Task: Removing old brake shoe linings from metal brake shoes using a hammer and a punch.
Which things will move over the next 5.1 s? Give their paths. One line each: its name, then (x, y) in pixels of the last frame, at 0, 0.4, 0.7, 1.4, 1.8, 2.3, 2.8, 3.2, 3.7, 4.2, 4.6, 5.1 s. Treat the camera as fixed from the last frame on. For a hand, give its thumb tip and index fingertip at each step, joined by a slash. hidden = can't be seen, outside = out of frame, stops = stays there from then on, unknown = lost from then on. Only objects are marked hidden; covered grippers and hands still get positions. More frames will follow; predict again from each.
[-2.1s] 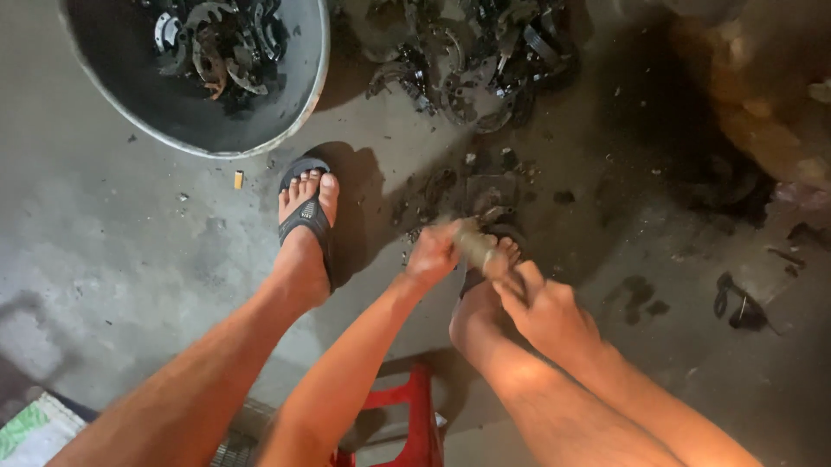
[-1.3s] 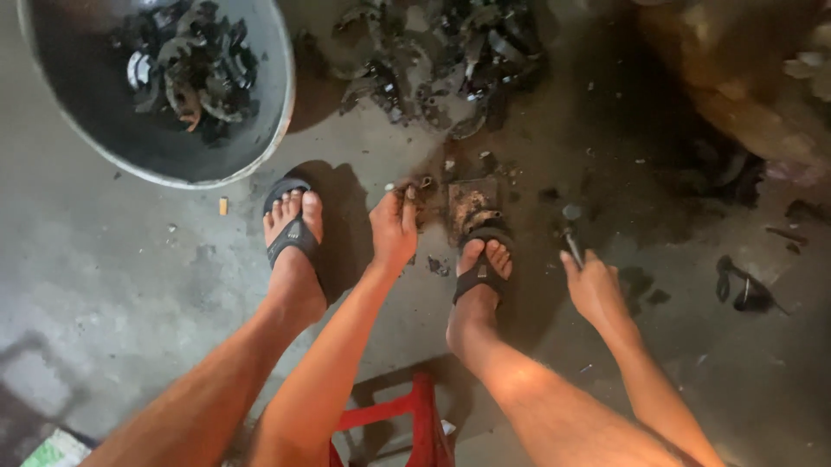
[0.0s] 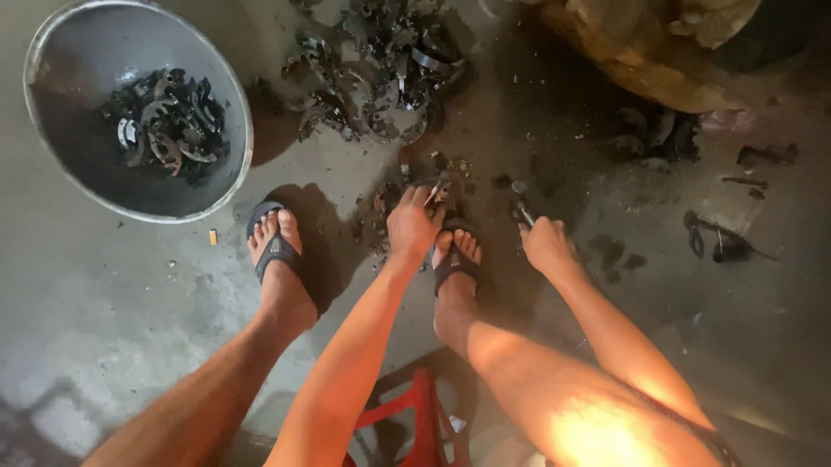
metal hammer: (521, 202) (524, 204) (522, 200) (526, 209) (526, 195) (524, 202) (497, 215) (504, 212) (499, 213) (489, 210) (489, 210) (474, 208)
steel punch: (432, 195) (420, 210) (412, 211) (440, 187) (469, 192) (472, 198) (464, 201) (458, 203) (458, 198) (452, 200) stops
left hand: (442, 207)/(431, 197) (425, 216)/(425, 206) (417, 215)/(418, 211) (440, 194)/(441, 193) (468, 200)/(469, 190) (473, 206)/(473, 196) (468, 213)/(464, 206) (460, 209)/(454, 207) stops
right hand: (521, 228)/(540, 236) (522, 230)/(538, 236) (523, 224)/(542, 233) (522, 228)/(526, 253) (515, 217)/(521, 250) (516, 226)/(528, 260) (496, 240)/(522, 267) (504, 240)/(530, 272) (496, 238)/(525, 271) (492, 238)/(522, 269) (492, 239)/(520, 269) (483, 234)/(514, 262)

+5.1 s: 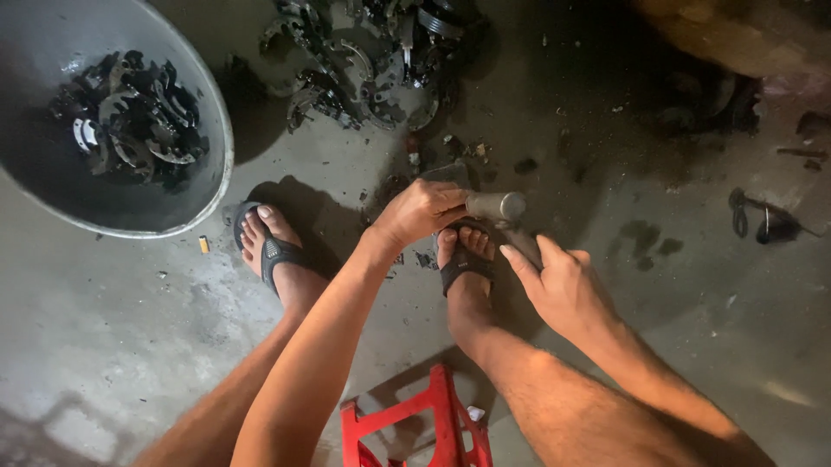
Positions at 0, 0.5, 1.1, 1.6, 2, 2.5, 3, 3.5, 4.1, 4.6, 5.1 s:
metal hammer: (500, 215) (527, 208) (507, 210) (509, 215) (514, 206) (499, 208) (496, 207) (479, 207) (455, 213) (441, 214) (462, 211)
left hand: (475, 210)/(473, 201) (471, 206)/(470, 195) (471, 210)/(470, 198) (470, 209)/(471, 201) (460, 203)/(459, 192) (463, 209)/(458, 198) (463, 208)/(461, 200) (453, 208)/(449, 194) (438, 209)/(437, 195) (439, 214)/(436, 213) (442, 215)/(439, 204)
right hand: (512, 248)/(548, 280) (531, 246)/(563, 284) (513, 243)/(549, 279) (517, 250)/(552, 283) (520, 242)/(557, 279) (511, 246)/(545, 280) (499, 244)/(533, 271) (496, 241)/(532, 275) (471, 245)/(498, 248) (455, 255)/(486, 237) (474, 236)/(512, 263)

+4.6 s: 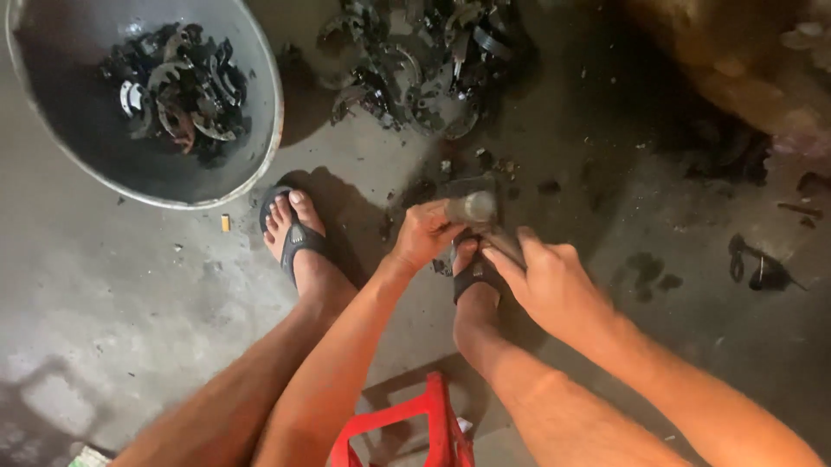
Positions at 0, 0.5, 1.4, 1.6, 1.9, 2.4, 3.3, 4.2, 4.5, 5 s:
metal hammer: (480, 218) (502, 218) (499, 244) (496, 255) (516, 261) (530, 242) (490, 211) (472, 186) (475, 186) (509, 152)
steel punch: hidden hidden hidden hidden hidden (449, 203) (456, 205) hidden hidden (468, 200)
left hand: (467, 219)/(464, 218) (472, 221)/(471, 209) (470, 233)/(475, 217) (476, 241)/(476, 222) (479, 242)/(479, 225) (463, 209)/(459, 202) (469, 216)/(465, 209) (467, 205)/(467, 197) (470, 207)/(470, 197) (474, 212)/(471, 204)
right hand: (492, 258)/(520, 246) (511, 243)/(543, 274) (509, 267)/(531, 269) (513, 285)/(532, 280) (520, 279)/(538, 294) (529, 267)/(553, 292) (499, 230)/(532, 253) (493, 224)/(517, 207) (496, 225)/(521, 232) (517, 202)/(543, 223)

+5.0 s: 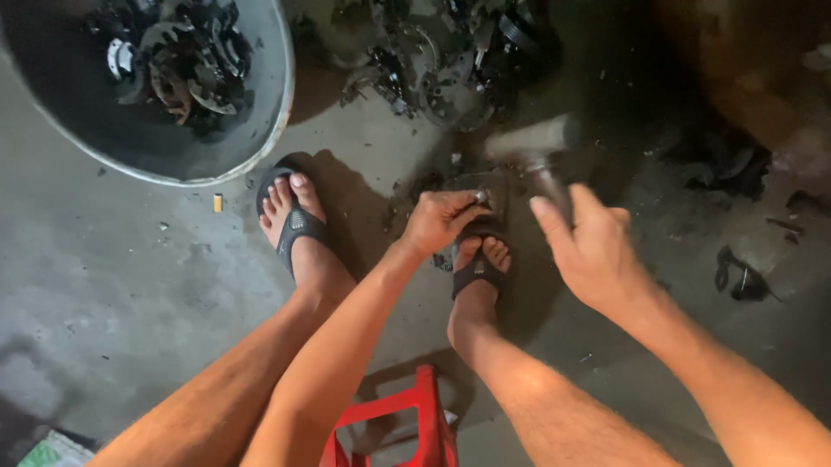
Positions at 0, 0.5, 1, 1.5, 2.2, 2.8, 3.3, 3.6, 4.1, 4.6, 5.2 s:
metal hammer: (536, 153) (555, 171) (587, 164) (602, 164) (556, 188) (596, 194) (607, 187) (626, 185) (578, 221) (580, 186) (584, 180)
steel punch: (479, 197) (499, 195) (511, 193) (518, 195) (507, 195) (531, 200) (527, 204) (523, 196) (463, 221) (470, 239) (464, 243)
left hand: (484, 210)/(481, 201) (499, 209)/(496, 198) (510, 204)/(511, 195) (519, 209)/(519, 199) (509, 206)/(506, 203) (529, 213)/(517, 214) (524, 215)/(526, 209) (524, 211)/(523, 205) (469, 221)/(464, 219) (482, 238)/(472, 236) (488, 234)/(488, 237)
right hand: (540, 205)/(564, 228) (559, 212)/(572, 246) (577, 203)/(584, 231) (601, 204)/(605, 249) (579, 218)/(587, 235) (592, 226)/(595, 270) (594, 223)/(599, 250) (611, 220)/(610, 256) (574, 250)/(595, 248) (577, 219)/(604, 216) (577, 216)/(593, 219)

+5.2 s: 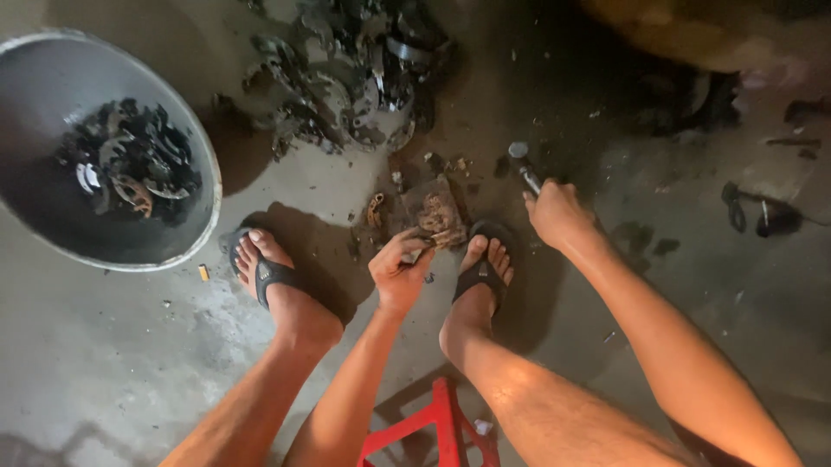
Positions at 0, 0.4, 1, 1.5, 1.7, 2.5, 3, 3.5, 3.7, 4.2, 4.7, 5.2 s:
metal hammer: (523, 163) (521, 167) (518, 165) (519, 164) (519, 165) (520, 164) (520, 164) (519, 168) (517, 166) (519, 171) (519, 160) (454, 170)
steel punch: (410, 259) (407, 272) (417, 283) (402, 270) (401, 275) (421, 302) (397, 249) (412, 249) (410, 248) (399, 203) (434, 191) (444, 199)
curved brake shoe with tan lining: (444, 237) (489, 254) (489, 254) (472, 248) (477, 254) (497, 275) (431, 239) (436, 238) (435, 236) (443, 235) stops
left hand: (433, 244)/(430, 247) (472, 269)/(444, 259) (480, 275)/(459, 264) (468, 267)/(433, 240) (471, 268)/(435, 243) (490, 287)/(462, 286) (426, 238)/(419, 243) (422, 247)/(416, 242) (421, 245)/(421, 246) (400, 204)/(407, 214) (438, 202)/(435, 204) (447, 204)/(444, 207)
right hand: (525, 201)/(547, 198) (524, 199)/(544, 205) (520, 203)/(541, 204) (518, 203)/(540, 204) (523, 205)/(544, 209) (520, 203)/(545, 207) (521, 200)/(543, 208) (522, 204)/(543, 205) (520, 201)/(543, 203) (518, 204)/(548, 201) (522, 184)/(540, 208) (470, 202)/(496, 220)

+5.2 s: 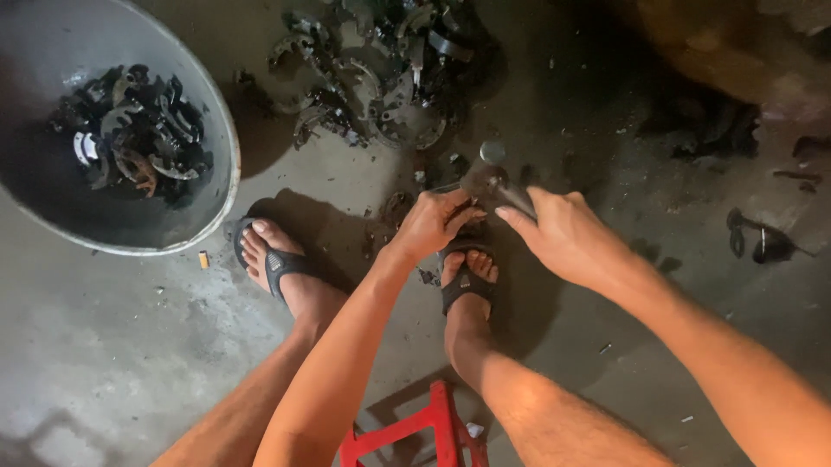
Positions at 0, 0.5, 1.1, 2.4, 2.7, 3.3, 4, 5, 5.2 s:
metal hammer: (495, 176) (534, 159) (554, 189) (549, 178) (552, 177) (561, 178) (523, 214) (487, 210) (499, 215)
steel punch: (470, 202) (472, 200) (445, 240) hidden hidden hidden hidden hidden hidden
curved brake shoe with tan lining: (466, 240) (466, 240) (455, 245) (78, 76) stops
dark rusty brake shoe: (252, 92) (252, 92) (252, 92) (252, 92) (251, 97) (458, 241) (455, 228) stops
left hand: (473, 208)/(469, 211) (474, 213)/(469, 214) (454, 241)/(447, 242) (299, 133)/(261, 91) (273, 121)/(270, 118) (464, 249)/(457, 237) (439, 227)/(429, 228) (433, 224)/(429, 242) (435, 227)/(427, 246)
right hand: (510, 211)/(534, 232) (530, 200)/(549, 224) (549, 218)/(569, 219) (546, 214)/(565, 221) (545, 212)/(566, 219) (552, 213)/(571, 223) (516, 251)/(528, 245) (491, 247)/(510, 258) (495, 254)/(518, 272)

